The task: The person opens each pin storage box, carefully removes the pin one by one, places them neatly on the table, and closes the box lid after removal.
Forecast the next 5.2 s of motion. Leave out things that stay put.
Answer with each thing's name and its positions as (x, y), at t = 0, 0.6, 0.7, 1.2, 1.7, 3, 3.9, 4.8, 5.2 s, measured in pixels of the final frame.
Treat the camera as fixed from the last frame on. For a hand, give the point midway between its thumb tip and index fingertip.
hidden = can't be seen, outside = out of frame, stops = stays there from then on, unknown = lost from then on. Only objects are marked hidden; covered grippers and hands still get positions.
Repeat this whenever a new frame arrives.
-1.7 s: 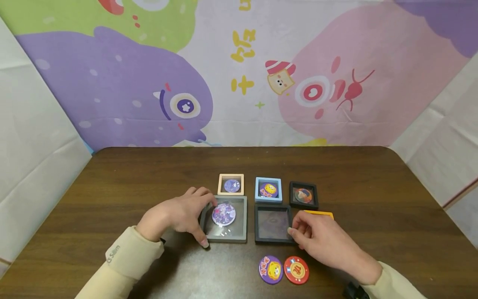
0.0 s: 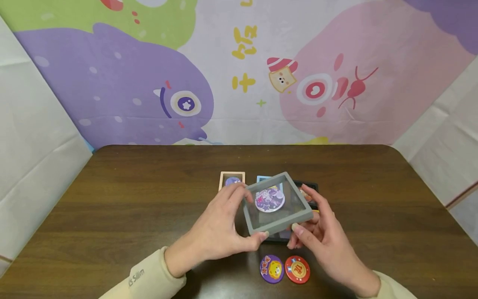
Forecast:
large gray frame box: (277, 205) (280, 209) (280, 208) (280, 210) (274, 215) (279, 239) (278, 241) (258, 216) (260, 218)
lavender and white cartoon pin: (270, 199) (273, 204) (272, 204) (272, 205) (268, 206) (278, 238) (290, 251) (322, 259) (320, 258)
left hand: (255, 215) (258, 221) (257, 222) (258, 219) (248, 201) (255, 209) (255, 208) (234, 186) (237, 190)
right hand: (294, 204) (291, 211) (291, 211) (292, 208) (283, 211) (273, 239) (276, 248) (308, 258) (305, 256)

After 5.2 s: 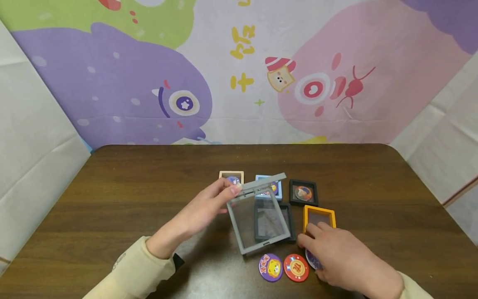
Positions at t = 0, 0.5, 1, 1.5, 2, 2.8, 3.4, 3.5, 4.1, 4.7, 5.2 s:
large gray frame box: (258, 217) (259, 218) (264, 221) (267, 216) (269, 220) (269, 219) (275, 207) (275, 207) (264, 213) (229, 212) (224, 218)
left hand: (236, 189) (237, 191) (236, 189) (245, 205) (250, 223) (251, 221) (248, 195) (248, 195) (241, 196) (213, 195) (210, 201)
right hand: (303, 254) (299, 249) (284, 226) (290, 224) (288, 233) (289, 232) (293, 224) (293, 225) (285, 231) (294, 216) (296, 211)

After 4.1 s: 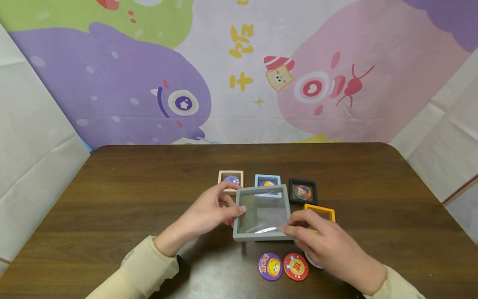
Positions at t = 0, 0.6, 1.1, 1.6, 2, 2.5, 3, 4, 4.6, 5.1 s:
large gray frame box: (263, 213) (228, 211) (223, 218) (227, 222) stops
small black frame box: (302, 192) (302, 192) (302, 192) (306, 192) (305, 191) (306, 186) (275, 216) (277, 224) (278, 226) (274, 231)
orange and green portrait pin: (302, 193) (302, 193) (302, 193) (305, 193) (305, 192) (306, 186) (274, 214) (277, 223) (276, 226) (272, 232)
left hand: (241, 196) (212, 195) (210, 200) (214, 204) (215, 203) (216, 184) (258, 212) (265, 219) (267, 225) (260, 216)
right hand: (284, 230) (293, 216) (296, 210) (295, 211) (295, 211) (295, 213) (275, 249) (281, 218) stops

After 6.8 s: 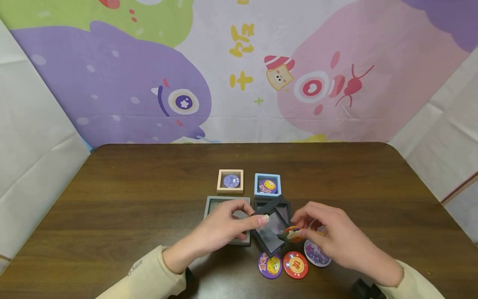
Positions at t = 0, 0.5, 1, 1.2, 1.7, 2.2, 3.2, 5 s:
small black frame box: (271, 228) (269, 224) (268, 227) (268, 228) (267, 228) (273, 234) (272, 229) (299, 187)
orange and green portrait pin: (294, 233) (337, 249) (345, 260) stops
left hand: (256, 215) (251, 209) (251, 211) (252, 212) (251, 211) (255, 213) (262, 226) (259, 212)
right hand: (290, 225) (327, 236) (337, 248) (336, 248) (323, 231) (285, 231) (280, 239) (300, 196)

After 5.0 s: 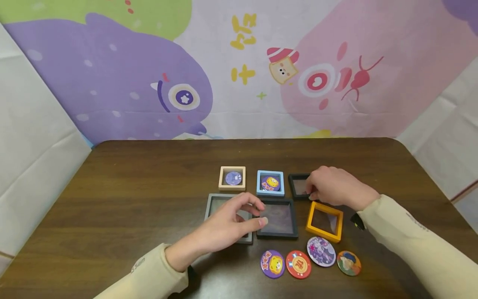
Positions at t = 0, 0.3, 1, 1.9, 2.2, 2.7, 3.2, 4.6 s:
light blue frame box: (270, 183) (270, 183) (269, 180) (263, 202) (263, 200) (268, 200) (267, 200) (260, 208)
purple pin with yellow tiger: (270, 184) (270, 184) (269, 180) (263, 202) (262, 201) (268, 200) (267, 200) (261, 211)
left hand: (261, 211) (262, 209) (259, 207) (257, 203) (257, 204) (260, 203) (260, 203) (249, 189)
right hand: (303, 194) (287, 187) (274, 188) (272, 209) (271, 211) (267, 194) (268, 194) (263, 198)

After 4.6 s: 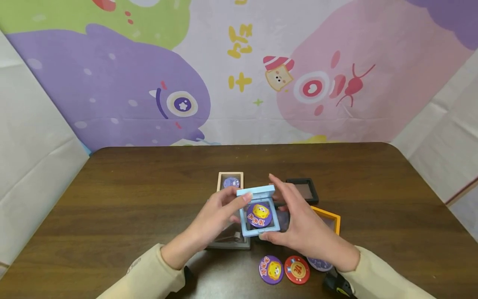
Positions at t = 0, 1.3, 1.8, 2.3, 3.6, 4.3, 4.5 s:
light blue frame box: (258, 213) (251, 205) (251, 205) (253, 207) (261, 208) stops
purple pin with yellow tiger: (259, 215) (261, 226) (248, 282) (245, 275) stops
left hand: (247, 193) (239, 189) (237, 189) (240, 191) (249, 204) stops
right hand: (261, 202) (256, 231) (243, 278) (239, 269) (259, 210) stops

